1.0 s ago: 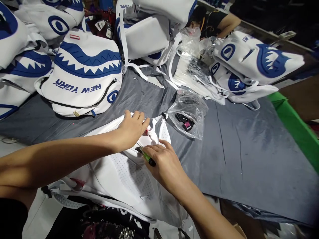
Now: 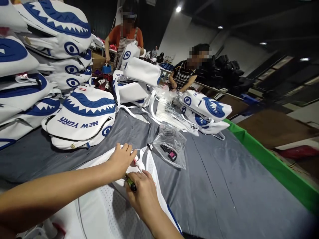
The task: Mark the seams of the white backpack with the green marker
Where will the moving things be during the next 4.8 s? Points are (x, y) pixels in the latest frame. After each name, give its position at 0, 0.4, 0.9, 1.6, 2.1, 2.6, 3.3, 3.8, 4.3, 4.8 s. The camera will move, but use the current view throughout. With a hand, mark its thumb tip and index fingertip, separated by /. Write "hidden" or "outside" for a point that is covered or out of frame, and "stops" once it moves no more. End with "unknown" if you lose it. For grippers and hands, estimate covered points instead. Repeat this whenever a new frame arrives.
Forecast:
white backpack: (117, 202) (112, 208) (114, 211) (121, 237) (116, 228) (115, 221) (116, 217) (116, 217) (116, 211) (119, 213)
green marker with black end: (131, 183) (136, 186) (136, 187) (129, 216) (123, 200) (117, 189) (116, 183) (117, 183) (117, 180) (120, 181)
left hand: (125, 170)/(135, 151) (125, 167)/(135, 152) (126, 166)/(135, 152) (100, 193)/(122, 159) (100, 175)/(122, 151) (99, 175)/(122, 148) (98, 175)/(122, 148) (99, 175)/(122, 147) (103, 172)/(122, 146) (102, 169)/(123, 147)
right hand: (131, 187)/(130, 189) (132, 187)/(131, 191) (131, 184)/(130, 185) (123, 213)/(120, 212) (118, 200)/(116, 202) (111, 189)/(111, 182) (109, 184)/(109, 177) (109, 182)/(109, 175) (111, 180)/(110, 174) (114, 181)/(114, 174)

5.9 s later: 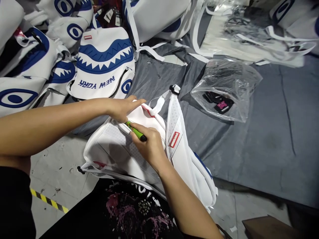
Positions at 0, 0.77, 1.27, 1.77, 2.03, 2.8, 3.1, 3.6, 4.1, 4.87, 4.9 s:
white backpack: (147, 151) (146, 151) (145, 151) (133, 155) (136, 152) (136, 138) (141, 139) (141, 135) (137, 138) stops
green marker with black end: (137, 131) (139, 133) (136, 133) (134, 133) (132, 133) (229, 142) (232, 134) (233, 128) (265, 167) (186, 179) (186, 179)
black and pink tag: hidden hidden hidden hidden hidden hidden hidden (215, 103) (164, 138) (156, 157) (158, 157)
left hand: (125, 122)/(146, 102) (125, 120)/(145, 101) (126, 121)/(145, 101) (126, 118)/(143, 101) (124, 117)/(143, 101) (123, 116)/(141, 99) (127, 124)/(142, 101) (132, 128)/(144, 100) (164, 134)/(159, 128) unknown
right hand: (134, 133)/(128, 125) (134, 133)/(129, 124) (134, 131)/(130, 123) (130, 131)/(127, 123) (131, 132)/(127, 126) (210, 126)/(201, 118) (228, 103)/(230, 106) (219, 109)/(211, 109) (199, 160)/(183, 144) (178, 169)/(175, 154) (178, 168)/(176, 154)

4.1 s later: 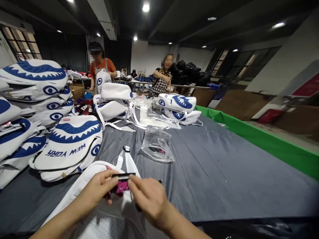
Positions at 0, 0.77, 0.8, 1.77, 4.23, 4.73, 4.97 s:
white backpack: (107, 202) (107, 202) (107, 202) (107, 202) (133, 193) (132, 166) (159, 160)
green marker with black end: (159, 182) (163, 228) (165, 229) outside (232, 188) (152, 104) (182, 126)
black and pink tag: (122, 183) (117, 199) (119, 199) outside (192, 194) (157, 111) (180, 133)
right hand: (139, 190)/(131, 183) (133, 205)/(131, 195) (134, 204)/(132, 195) outside/(147, 208) unknown

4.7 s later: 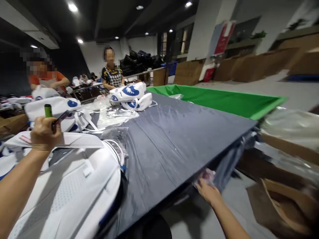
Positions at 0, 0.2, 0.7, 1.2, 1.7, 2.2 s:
white backpack: (62, 189) (100, 162) stops
green marker with black end: (49, 114) (100, 121) (169, 131) (193, 107) stops
black and pink tag: (61, 118) (104, 128) (161, 141) stops
pinkish crinkled plastic packet: (206, 177) (206, 179) (204, 183) (207, 181) (204, 186) (204, 186)
white cloth: hidden hidden (214, 172) (214, 172) (211, 175) (228, 160)

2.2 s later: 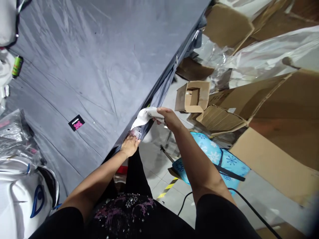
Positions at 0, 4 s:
white backpack: (24, 199) (39, 173)
left hand: (140, 141)/(138, 138) outside
right hand: (155, 107)/(155, 114) (19, 117)/(19, 110)

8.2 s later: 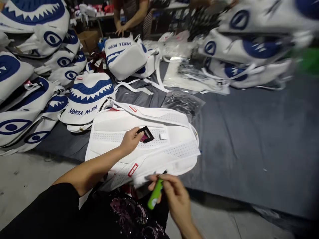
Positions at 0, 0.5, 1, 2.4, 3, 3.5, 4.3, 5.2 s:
white backpack: (142, 145) (142, 145) (142, 145) (136, 165) (139, 175) (140, 172) (139, 172) (137, 176)
green marker with black end: (157, 192) outside outside hidden hidden hidden (138, 168) (136, 166)
black and pink tag: (145, 135) (130, 184) (118, 173) (115, 124) stops
left hand: (144, 133)/(143, 136) (126, 189)/(125, 189) (101, 185)/(105, 184) (110, 122)/(109, 121) (118, 158)/(129, 136) (123, 153)/(133, 136) (128, 151)/(133, 133) (114, 151)/(125, 132)
right hand: (165, 183)/(160, 180) outside (123, 214)/(113, 195) (118, 172)/(113, 171) (124, 178)/(116, 174) (133, 171)/(127, 167) (129, 152)/(133, 150) (129, 152)/(131, 152)

